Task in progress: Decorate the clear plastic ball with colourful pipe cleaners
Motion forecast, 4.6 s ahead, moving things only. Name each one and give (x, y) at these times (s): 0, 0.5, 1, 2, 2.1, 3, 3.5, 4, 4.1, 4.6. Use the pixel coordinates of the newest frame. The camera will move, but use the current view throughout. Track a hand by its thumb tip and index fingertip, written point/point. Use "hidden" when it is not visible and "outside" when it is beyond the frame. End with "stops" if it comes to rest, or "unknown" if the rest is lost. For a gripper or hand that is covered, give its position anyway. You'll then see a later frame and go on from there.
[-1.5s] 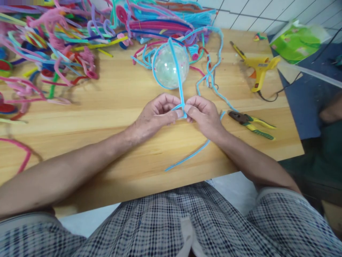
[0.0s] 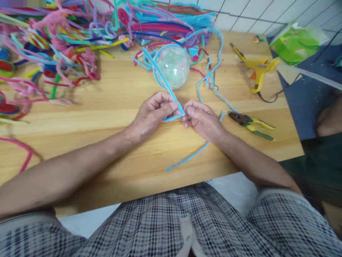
bent light blue pipe cleaner: (175, 100) (172, 99) (171, 100) (168, 108) stops
left hand: (183, 103)/(173, 106) (181, 101)/(172, 107) (181, 102)/(173, 106) (185, 108)/(177, 111) stops
right hand: (183, 108)/(185, 113) (180, 111)/(184, 112) (178, 108)/(185, 104) (178, 114)/(183, 106) (178, 113)/(184, 106) (181, 113)/(184, 106) (181, 112)/(182, 106) (180, 113)/(183, 110) stops

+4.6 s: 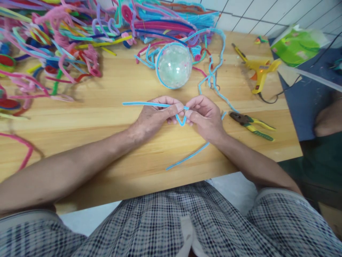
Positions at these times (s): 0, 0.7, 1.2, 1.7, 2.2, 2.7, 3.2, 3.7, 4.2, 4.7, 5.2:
bent light blue pipe cleaner: (169, 106) (169, 106) (168, 105) (167, 105) (179, 105) (179, 100) (182, 102) (183, 106) (183, 107) (183, 109) (183, 112)
left hand: (189, 105)/(180, 110) (189, 104)/(180, 109) (188, 103)/(180, 109) (187, 102)/(178, 108) (184, 99)/(177, 107) (190, 108)/(181, 109) (188, 106)/(181, 110) (192, 108)/(181, 112) (192, 108)/(179, 112) (190, 108)/(178, 112) (185, 119)/(186, 114)

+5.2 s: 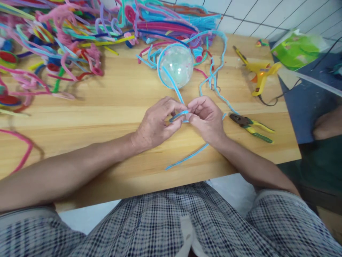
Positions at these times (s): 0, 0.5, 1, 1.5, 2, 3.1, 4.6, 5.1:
bent light blue pipe cleaner: (184, 112) (182, 115) (181, 119) (183, 122) (180, 123) (183, 112) (189, 110) (187, 112)
left hand: (186, 119)/(186, 114) (182, 115)/(185, 109) (183, 116)/(183, 114) (187, 116)/(185, 117) (187, 115)/(182, 117) (188, 109)/(181, 109) (192, 116)/(183, 116) (187, 119)/(181, 117)

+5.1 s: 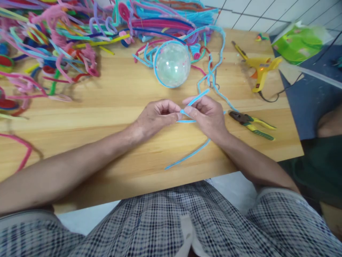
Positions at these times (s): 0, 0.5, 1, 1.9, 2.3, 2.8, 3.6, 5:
bent light blue pipe cleaner: (185, 111) (184, 109) (184, 109) (184, 111) (184, 118) (182, 115) (180, 116) (184, 106)
left hand: (185, 118)/(179, 117) (185, 115)/(181, 114) (185, 116)/(179, 116) (181, 115)/(176, 117) (181, 110)/(174, 113) (182, 105)/(175, 108) (183, 101)/(174, 108) (183, 95)/(175, 108)
right hand: (181, 109)/(183, 107) (178, 113)/(183, 107) (177, 113)/(183, 111) (183, 112)/(182, 109) (178, 118)/(174, 117) (181, 118)/(175, 117) (184, 125)/(177, 117) (176, 114)/(185, 116)

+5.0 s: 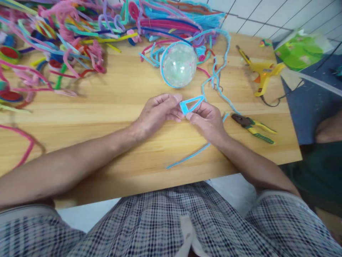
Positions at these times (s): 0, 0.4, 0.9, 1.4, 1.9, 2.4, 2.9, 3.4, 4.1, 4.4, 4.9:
bent light blue pipe cleaner: (189, 106) (189, 108) (189, 108) (190, 109) (190, 110) (189, 110) (188, 111) (188, 112) (185, 112) stops
left hand: (189, 95)/(180, 108) (195, 106)/(181, 111) (191, 105)/(180, 109) (191, 104)/(181, 108) (182, 113)/(188, 111) (196, 118)/(183, 117) (195, 116)/(185, 116) (188, 117)/(183, 118) (189, 109)/(183, 111) (190, 104)/(184, 109) (188, 100)/(183, 106)
right hand: (181, 114)/(189, 117) (178, 117)/(187, 117) (179, 116)/(188, 118) (179, 118)/(186, 119) (181, 116)/(187, 118) (191, 110)/(193, 108) (185, 114)/(188, 106) (187, 114)/(186, 110) (183, 119)/(181, 118) (184, 118)/(180, 115) (180, 121)/(179, 116)

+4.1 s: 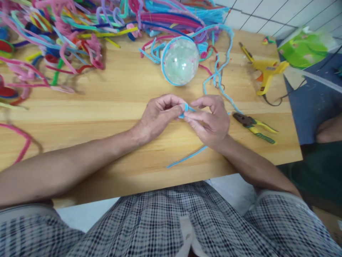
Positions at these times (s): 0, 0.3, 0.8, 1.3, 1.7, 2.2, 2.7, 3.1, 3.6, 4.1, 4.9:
bent light blue pipe cleaner: (186, 110) (187, 109) (185, 109) (188, 112) (183, 106) (187, 106) (192, 106) (192, 103) (191, 100) (186, 106) (190, 103)
left hand: (191, 107)/(184, 110) (192, 103)/(185, 107) (190, 98)/(184, 104) (194, 106)/(185, 108) (185, 95)/(179, 102) (185, 94)/(180, 100) (190, 100)/(181, 106) (191, 99)/(181, 104) (191, 101)/(181, 103) (186, 93)/(178, 102) (195, 108)/(183, 113)
right hand: (184, 117)/(182, 116) (185, 116)/(182, 113) (181, 120)/(180, 114) (181, 120)/(178, 118) (198, 109)/(199, 103) (184, 111)/(181, 108) (183, 111)/(187, 112) (187, 108)/(192, 113) (189, 103)/(194, 110) (183, 109)/(193, 115) (202, 99)/(196, 105)

